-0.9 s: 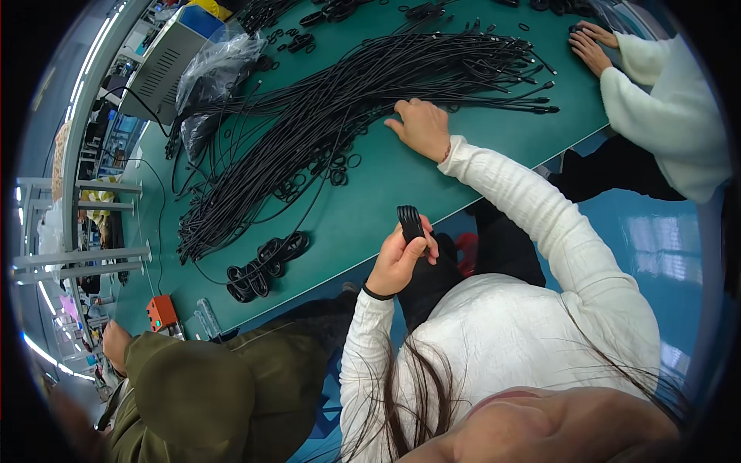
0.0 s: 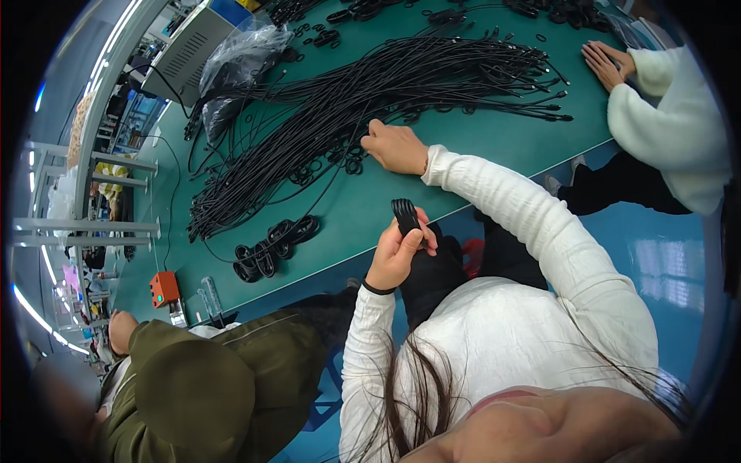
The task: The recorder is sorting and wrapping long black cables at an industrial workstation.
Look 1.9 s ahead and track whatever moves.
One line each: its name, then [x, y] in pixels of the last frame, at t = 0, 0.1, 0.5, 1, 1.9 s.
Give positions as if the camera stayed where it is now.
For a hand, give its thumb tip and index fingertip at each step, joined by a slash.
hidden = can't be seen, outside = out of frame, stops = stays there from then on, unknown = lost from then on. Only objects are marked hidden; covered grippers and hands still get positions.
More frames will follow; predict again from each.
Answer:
coiled black cable: [406, 218] [385, 216] [381, 193] [429, 211] [426, 186]
small black rubber ring: hidden hidden [405, 197] [437, 238] hidden
left hand: [416, 231]/[424, 229] [400, 226]/[407, 226] [381, 195]/[392, 192] [431, 214]/[438, 216] [444, 201]/[450, 190]
right hand: [375, 148]/[376, 145] [376, 154]/[377, 152] [412, 197]/[411, 199] [459, 246]/[450, 251] [482, 181]/[472, 186]

